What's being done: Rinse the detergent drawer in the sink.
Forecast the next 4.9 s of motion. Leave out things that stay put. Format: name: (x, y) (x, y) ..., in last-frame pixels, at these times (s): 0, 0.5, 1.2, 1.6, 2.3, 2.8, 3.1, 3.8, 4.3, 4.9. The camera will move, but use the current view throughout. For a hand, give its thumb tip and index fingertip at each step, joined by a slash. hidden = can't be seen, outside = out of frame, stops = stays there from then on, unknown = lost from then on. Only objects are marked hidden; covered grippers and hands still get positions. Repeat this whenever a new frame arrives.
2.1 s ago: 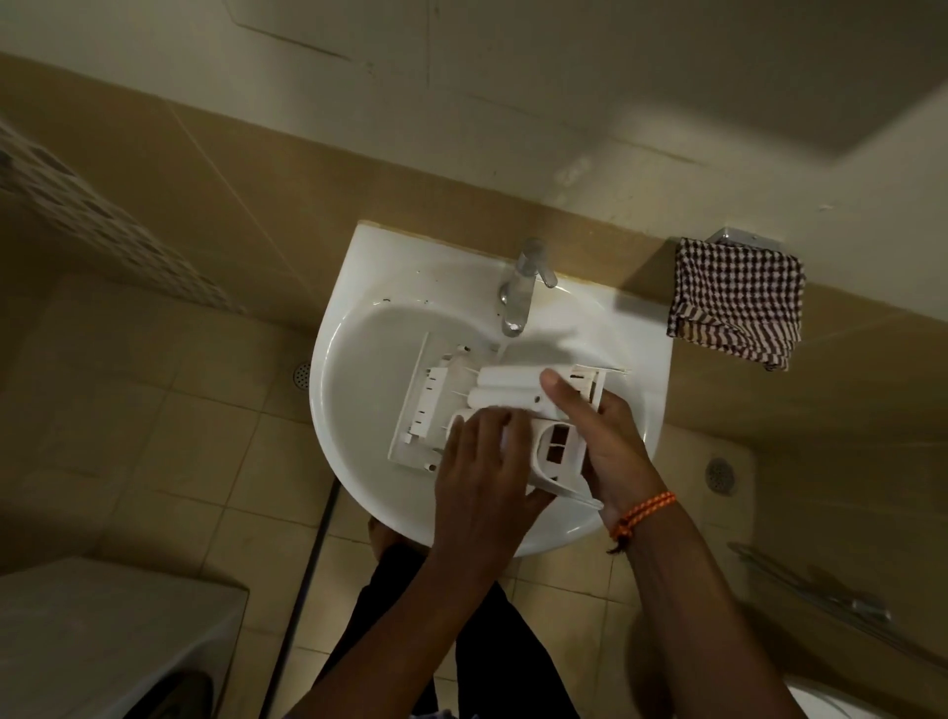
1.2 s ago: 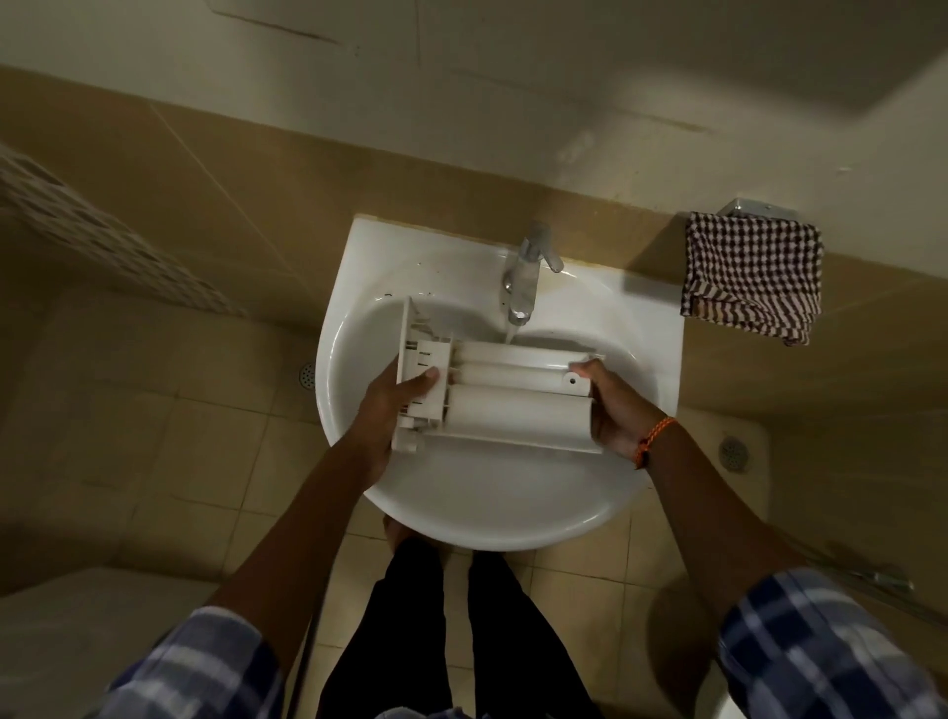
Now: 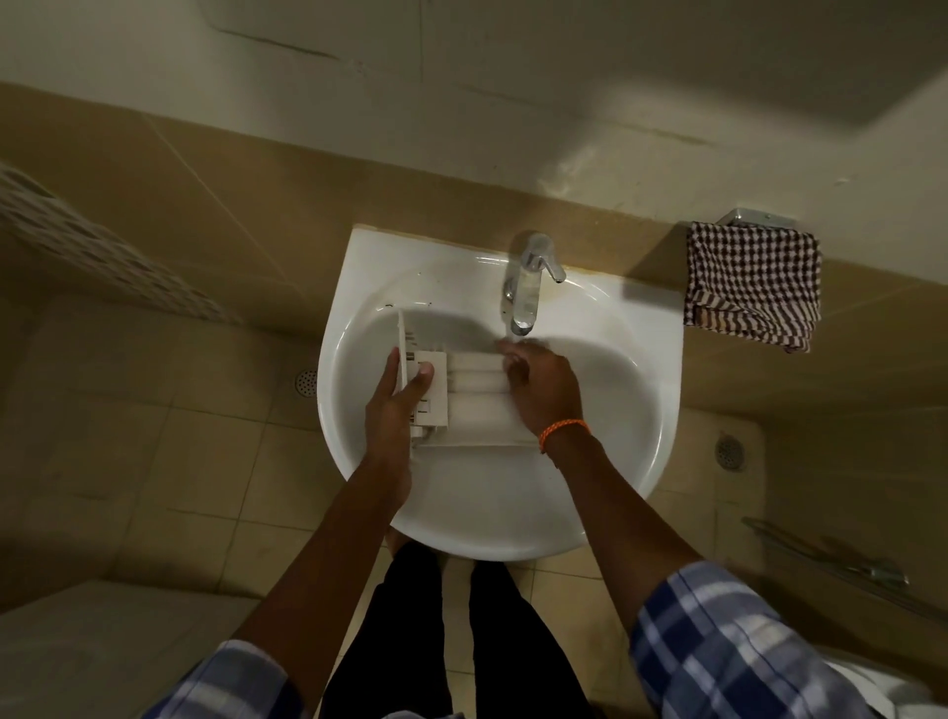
white plastic detergent drawer: (483, 396) (490, 390) (498, 386) (495, 386) (503, 389) (507, 402) (536, 416) (557, 421) (559, 442) (551, 402)
left hand: (426, 368)/(415, 349) (441, 350)/(422, 335) (447, 363)/(429, 343) (445, 369)/(431, 348) (440, 367)/(434, 350) (445, 375)/(447, 365) (447, 384)/(471, 387) (476, 368)/(487, 400) (503, 369)/(490, 409) (466, 374)/(482, 383)
right hand: (514, 359)/(499, 344) (515, 340)/(499, 342) (525, 394)/(530, 355) (541, 330)/(525, 327) (503, 399)/(531, 356) (530, 341)/(508, 341) (519, 367)/(506, 363) (650, 366)/(656, 344) (666, 363)/(615, 392) (681, 395)/(649, 369)

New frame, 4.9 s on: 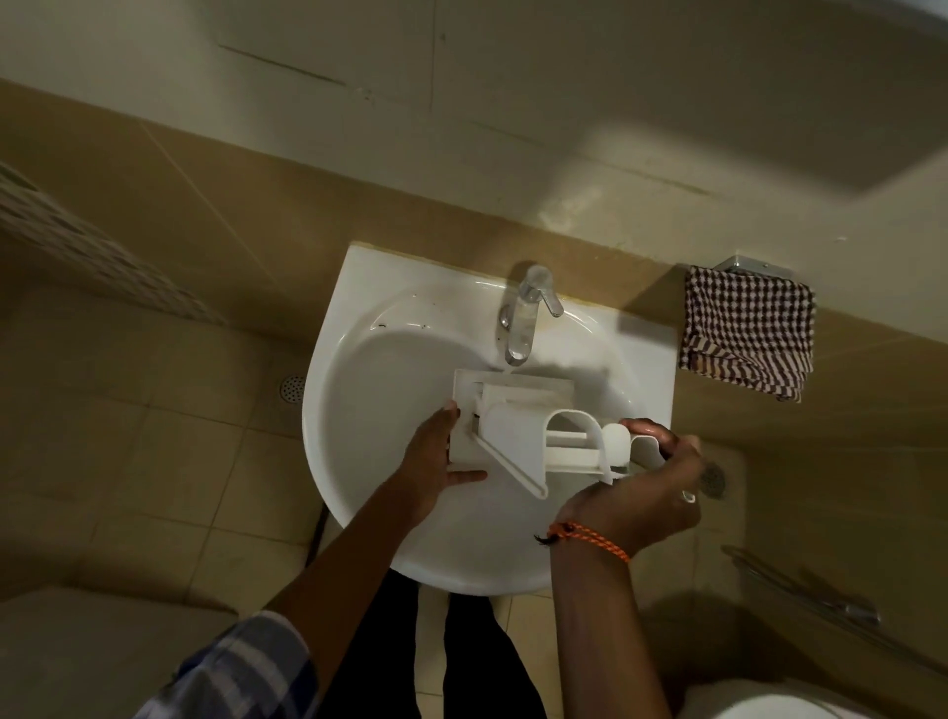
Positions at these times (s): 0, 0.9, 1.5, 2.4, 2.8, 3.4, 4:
white plastic detergent drawer: (542, 437) (553, 458) (510, 450) (467, 455) (476, 442) (470, 449) (499, 430)
left hand: (457, 401)/(472, 409) (474, 381)/(495, 393) (457, 423)/(462, 416) (436, 431)/(446, 418) (444, 418)/(460, 400) (387, 437)/(414, 421) (428, 404)/(433, 386)
right hand: (675, 444)/(644, 416) (557, 497)/(613, 479) (453, 493)/(543, 461) (499, 389)/(505, 388) (536, 421)/(525, 449) (597, 441)/(585, 443) (569, 506)/(597, 483)

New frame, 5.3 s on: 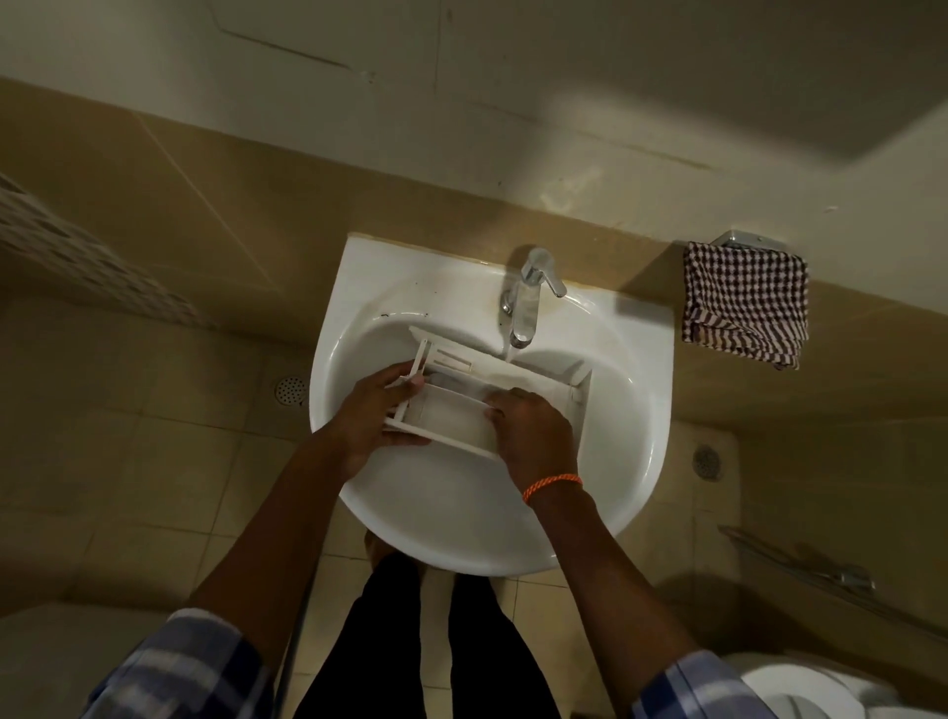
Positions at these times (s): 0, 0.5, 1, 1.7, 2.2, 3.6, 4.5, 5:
white plastic detergent drawer: (492, 400) (488, 425) (508, 413) (483, 404) (499, 405) (488, 433) (511, 431) (495, 434)
left hand: (419, 372)/(430, 366) (440, 398)/(440, 397) (428, 402)/(453, 396) (420, 371)/(426, 362) (431, 363)/(449, 371) (438, 391)/(440, 376) (465, 457)/(446, 372) (426, 443)/(417, 400)
right hand: (494, 409)/(486, 394) (504, 434)/(495, 432) (523, 426)/(526, 408) (528, 346)/(510, 340) (493, 378)/(475, 370) (472, 413)/(494, 372) (477, 458)/(506, 416) (452, 506)/(451, 475)

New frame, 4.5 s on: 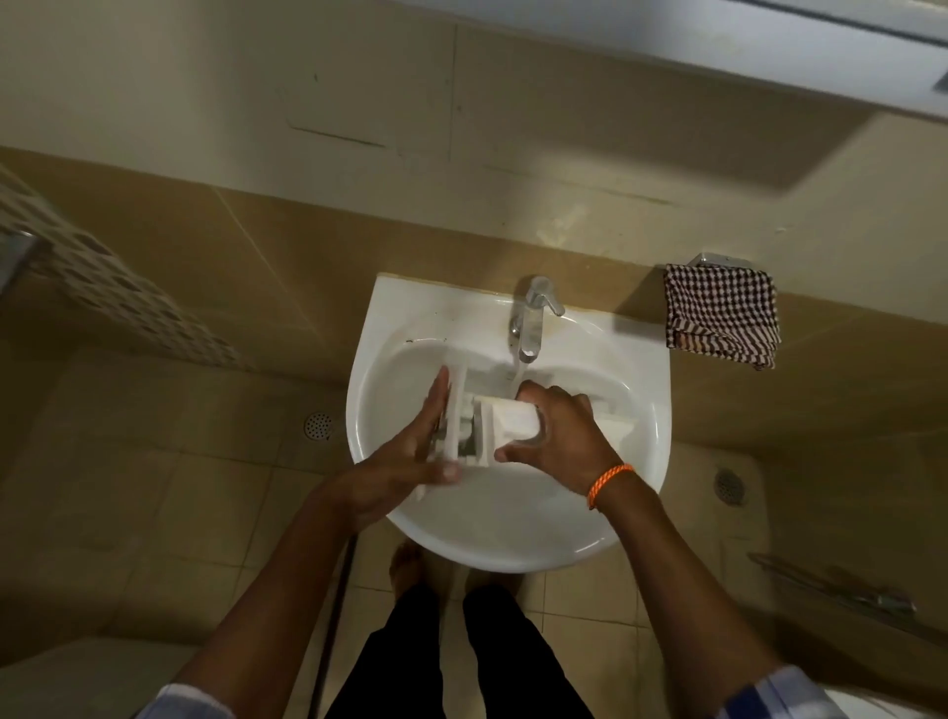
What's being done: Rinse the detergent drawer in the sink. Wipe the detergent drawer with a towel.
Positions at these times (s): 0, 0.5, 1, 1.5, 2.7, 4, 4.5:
white plastic detergent drawer: (521, 428) (509, 434) (504, 422) (488, 415) (509, 426) (540, 388) (528, 419)
left hand: (482, 446)/(464, 380) (449, 442)/(440, 408) (445, 436)/(413, 366) (443, 425)/(410, 361) (466, 428)/(436, 360) (475, 413)/(444, 363) (466, 457)/(428, 406)
right hand: (493, 454)/(517, 417) (473, 500)/(472, 472) (491, 466)/(476, 462) (558, 357)/(545, 350) (604, 362)/(594, 352) (655, 342)/(719, 268) (736, 317)/(721, 291)

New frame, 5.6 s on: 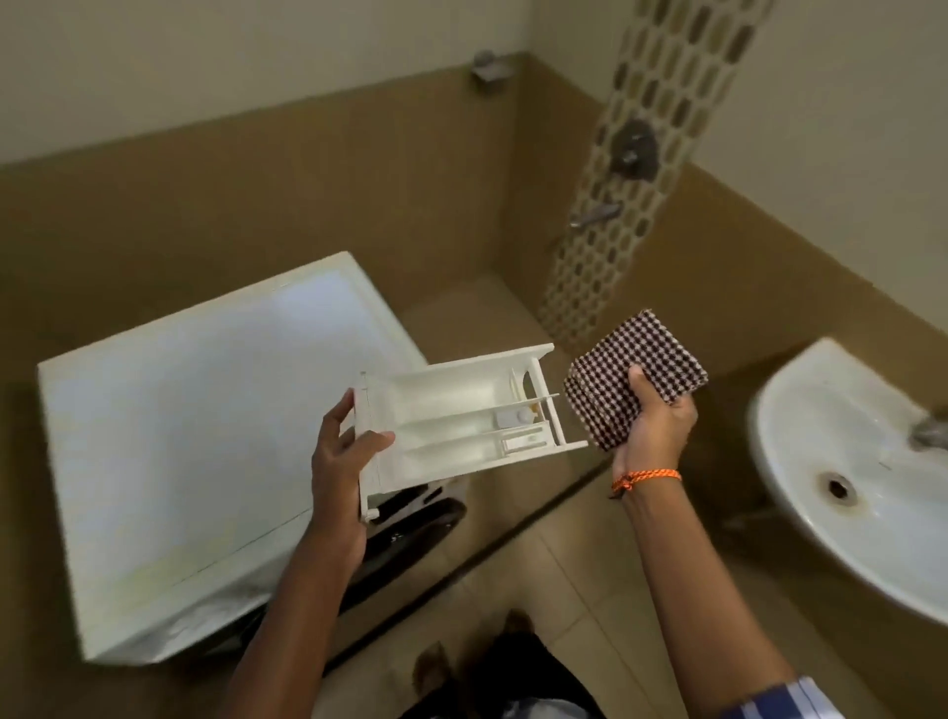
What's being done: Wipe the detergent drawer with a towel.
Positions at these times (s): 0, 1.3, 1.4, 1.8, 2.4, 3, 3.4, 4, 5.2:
white plastic detergent drawer: (456, 422) (118, 520) (96, 535) (95, 533) (102, 530) (105, 527) (82, 521) (62, 524) (83, 544)
maroon and white checkered towel: (630, 377) (61, 516) (79, 536) (76, 522) (159, 477) (31, 469) (55, 553) (214, 489) (88, 568)
left hand: (388, 436)/(364, 393) (30, 581)/(57, 540) (6, 591)/(34, 548) (31, 575)/(38, 547) (47, 598)/(58, 560) outside/(68, 551) outside/(38, 552) outside/(1, 558) (9, 597)/(24, 567)
right hand: (631, 369)/(645, 360) (80, 527)/(59, 510) (115, 542)/(85, 525) (84, 535)/(86, 514) (130, 519)/(152, 516) (65, 486)/(35, 452) (86, 612)/outside (245, 467)/(206, 443) (111, 585)/(96, 576)

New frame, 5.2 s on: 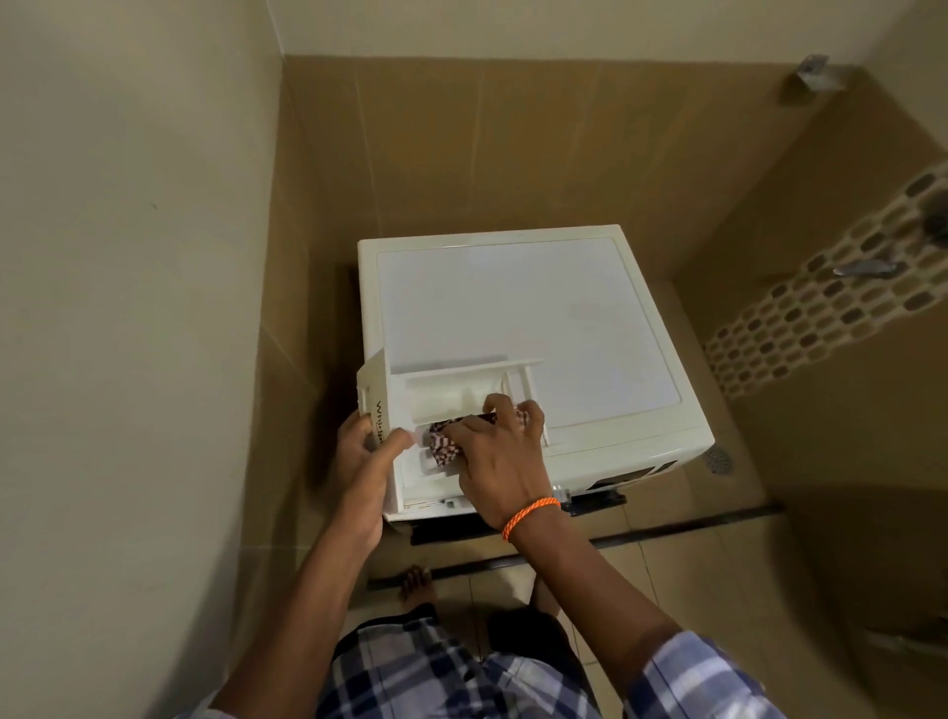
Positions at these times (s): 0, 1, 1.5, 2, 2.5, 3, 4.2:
white plastic detergent drawer: (452, 417) (449, 402) (439, 378) (437, 380) (419, 384) (432, 393) (453, 359)
maroon and white checkered towel: (456, 437) (451, 421) (547, 394) (493, 404) (457, 416) (451, 421) (536, 353)
left hand: (412, 437)/(397, 414) (422, 419)/(402, 401) (406, 395)/(388, 390) (425, 413)/(402, 395) (401, 414)/(370, 391) (396, 401)/(383, 387) (395, 345)/(406, 356)
right hand: (473, 460)/(453, 446) (461, 449)/(437, 430) (524, 418)/(507, 383) (499, 435)/(481, 424) (479, 440)/(438, 419) (467, 411)/(442, 396) (549, 346)/(543, 334)

